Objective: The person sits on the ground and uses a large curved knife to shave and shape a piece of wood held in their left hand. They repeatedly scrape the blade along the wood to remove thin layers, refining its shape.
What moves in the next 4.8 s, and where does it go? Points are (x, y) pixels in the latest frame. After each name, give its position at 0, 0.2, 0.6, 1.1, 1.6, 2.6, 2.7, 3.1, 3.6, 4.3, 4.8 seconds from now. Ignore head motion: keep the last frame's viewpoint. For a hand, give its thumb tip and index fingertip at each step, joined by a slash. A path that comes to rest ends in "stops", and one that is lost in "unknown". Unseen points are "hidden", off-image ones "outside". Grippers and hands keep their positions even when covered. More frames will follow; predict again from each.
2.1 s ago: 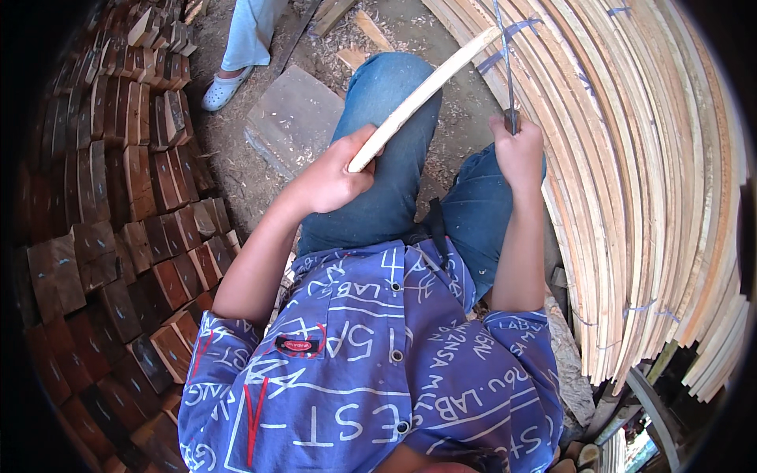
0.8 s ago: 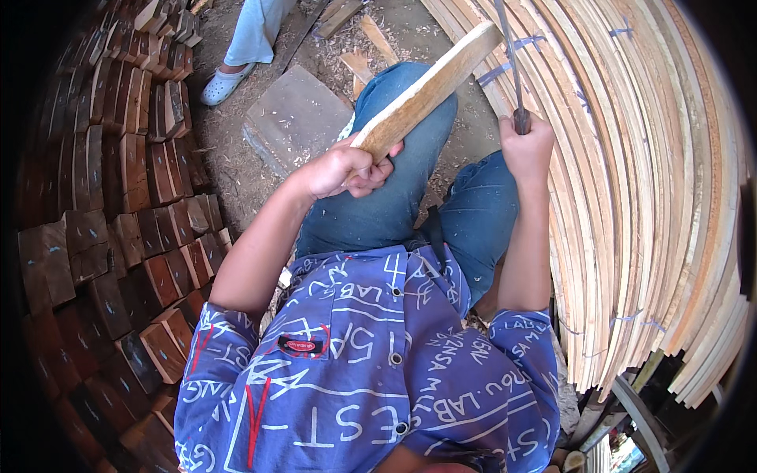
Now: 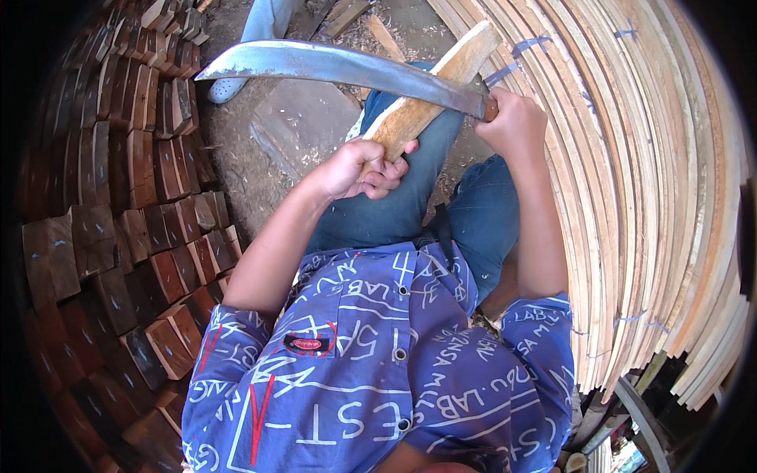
pale wooden stick: (428, 96) (418, 104) (436, 116) (431, 101) (440, 108) (426, 107) (425, 108) (397, 108) (376, 126) (394, 159) (402, 155)
large curved knife: (373, 73) (537, 38) (419, 51) (561, 87) (389, 101) (366, 89) (375, 87) (566, 53) (550, 178) (518, 170) (426, 129)
left hand: (380, 166)/(408, 150) (367, 195)/(397, 172) (384, 185)/(414, 173) (370, 187)/(402, 170) (389, 186)/(414, 173) (381, 186)/(411, 172) (382, 185)/(412, 169) (357, 203)/(385, 180) (326, 155)/(367, 181) (386, 178)/(397, 197) (392, 178)/(396, 199)
right hand: (485, 118)/(493, 106) (556, 115)/(560, 119) (484, 143)/(495, 147) (552, 143)/(552, 148) (481, 134)/(489, 127) (485, 119)/(491, 105) (494, 124)/(499, 109) (572, 124)/(576, 129) (520, 216)/(522, 225) (513, 216)/(504, 236) (440, 167)/(476, 164)

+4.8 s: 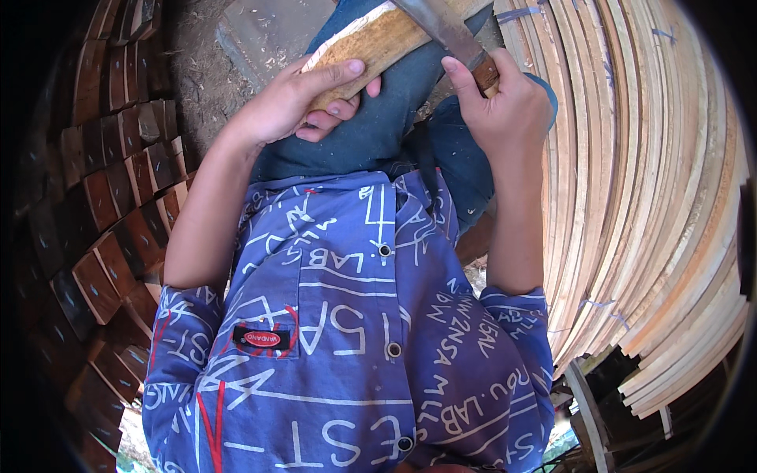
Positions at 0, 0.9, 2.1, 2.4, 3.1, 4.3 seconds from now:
pale wooden stick: (390, 35) (411, 40) (404, 40) (417, 28) (520, 141) (518, 170)
large curved knife: (428, 17) (499, 35) (558, 152) (525, 151) (532, 204) (524, 144)
left hand: (369, 61)/(370, 96) (390, 67)/(385, 98) (376, 67)/(366, 97) (375, 57)/(361, 83) (457, 160)/(461, 153) (475, 182)/(466, 178)
right hand: (439, 63)/(485, 76) (490, 91)/(500, 123) (521, 172)/(513, 188) (492, 162)/(490, 180) (506, 211)/(488, 221) (498, 216)/(500, 224)

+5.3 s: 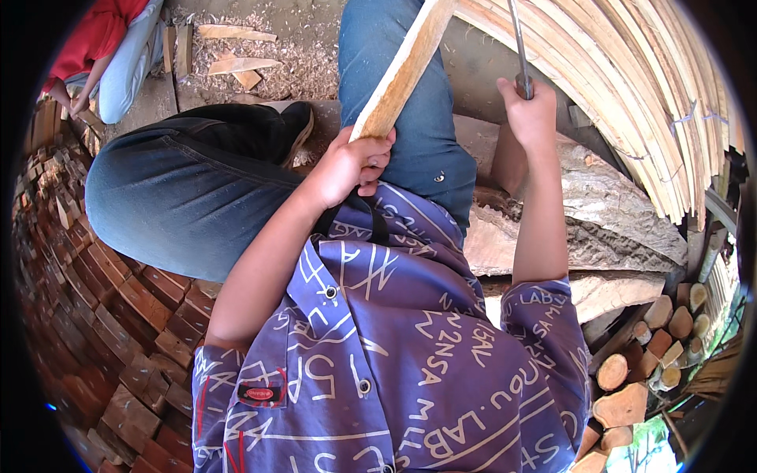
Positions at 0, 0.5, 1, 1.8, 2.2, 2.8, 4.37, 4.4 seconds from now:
pale wooden stick: (407, 64) (403, 64) (422, 71) (403, 66) (398, 69) (396, 57) (395, 66) (395, 65)
large curved knife: (517, 30) (451, 5) (504, 59) (504, 19) (347, 34) (399, 21) (407, 26) (408, 26)
left hand: (390, 142)/(393, 139) (391, 142)/(396, 140) (406, 144)/(405, 144) (392, 144)/(394, 142) (391, 139)/(397, 140) (390, 123)/(396, 126) (394, 128)/(399, 133) (394, 128)/(399, 133)
right hand: (499, 78)/(513, 97) (482, 51)/(489, 53) (486, 137)/(496, 156) (495, 93)/(505, 110) (458, 93)/(470, 90) (457, 71)/(467, 67) stops

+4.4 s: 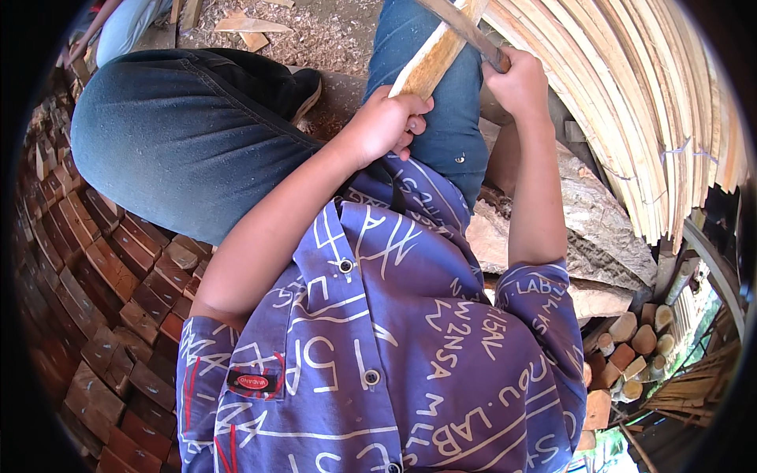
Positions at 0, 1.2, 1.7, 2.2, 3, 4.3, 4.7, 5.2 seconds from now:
pale wooden stick: (441, 46) (447, 41) (449, 43) (452, 43) (457, 40) (453, 38) (458, 50) (456, 36)
large curved knife: (450, 15) (376, 21) (365, 27) (368, 35) outside (452, 4) outside outside
left hand: (428, 105)/(430, 111) (426, 109)/(426, 117) (427, 109)/(428, 116) (432, 107)/(432, 115) (440, 102)/(440, 109) (403, 103)/(386, 84) (386, 110)/(382, 84) (396, 106)/(391, 83)
right hand: (484, 68)/(494, 63) (478, 89)/(484, 84) (475, 94)/(483, 91) (473, 99)/(483, 98) (503, 69)/(512, 75) (487, 102)/(494, 104) (498, 81)/(511, 89) (512, 87)/(519, 87)

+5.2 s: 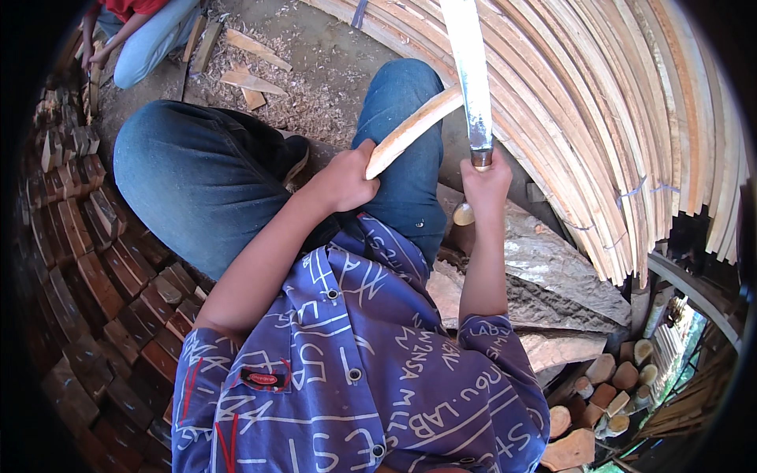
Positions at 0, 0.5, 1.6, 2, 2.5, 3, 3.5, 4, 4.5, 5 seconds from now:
large curved knife: (473, 73) (439, 86) (471, 91) (457, 101) (414, 115) (427, 114) (427, 107) (342, 123) (341, 123) (379, 105)
left hand: (371, 178)/(368, 159) (372, 177)/(372, 161) (374, 178)/(374, 163) (377, 178)/(376, 163) (373, 178)/(373, 162) (375, 176)/(371, 161) (379, 179)/(378, 170) (379, 178)/(376, 160) (389, 176)/(382, 161) (389, 174)/(378, 160)
right hand: (467, 161)/(474, 160) (448, 168)/(456, 163) (463, 173)/(467, 163) (456, 183)/(460, 177) (454, 196)/(456, 184) (447, 201)/(447, 188) (427, 189)/(434, 185) (431, 175)/(438, 170) (443, 159)/(447, 155) (437, 168)/(443, 164)

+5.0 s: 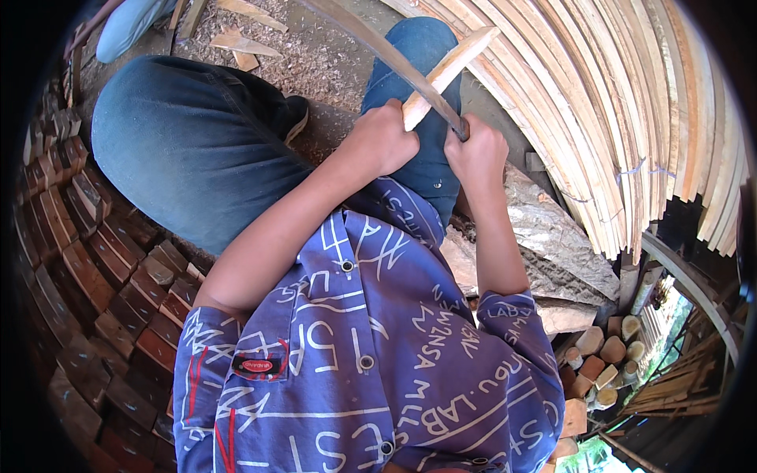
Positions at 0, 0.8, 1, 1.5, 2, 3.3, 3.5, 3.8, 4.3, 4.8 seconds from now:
large curved knife: (396, 61) (392, 57) (377, 56) (405, 59) (379, 66) (401, 45) (371, 53) (421, 55) (390, 50) (372, 65)
left hand: (407, 132)/(393, 118) (406, 130)/(391, 115) (407, 130)/(391, 114) (411, 123)/(393, 107) (411, 124)/(399, 108) (407, 117)/(399, 110) (410, 121)/(400, 113) (410, 118)/(408, 113) (414, 125)/(416, 120) (408, 130)/(408, 128)
right hand: (456, 129)/(462, 125) (450, 131)/(460, 128) (443, 134)/(452, 134) (463, 132)/(471, 129) (465, 128)/(473, 127) (472, 114)/(480, 109) (457, 124)/(465, 117) (472, 116)/(479, 115) (457, 123)/(463, 118) (467, 120)/(474, 116)

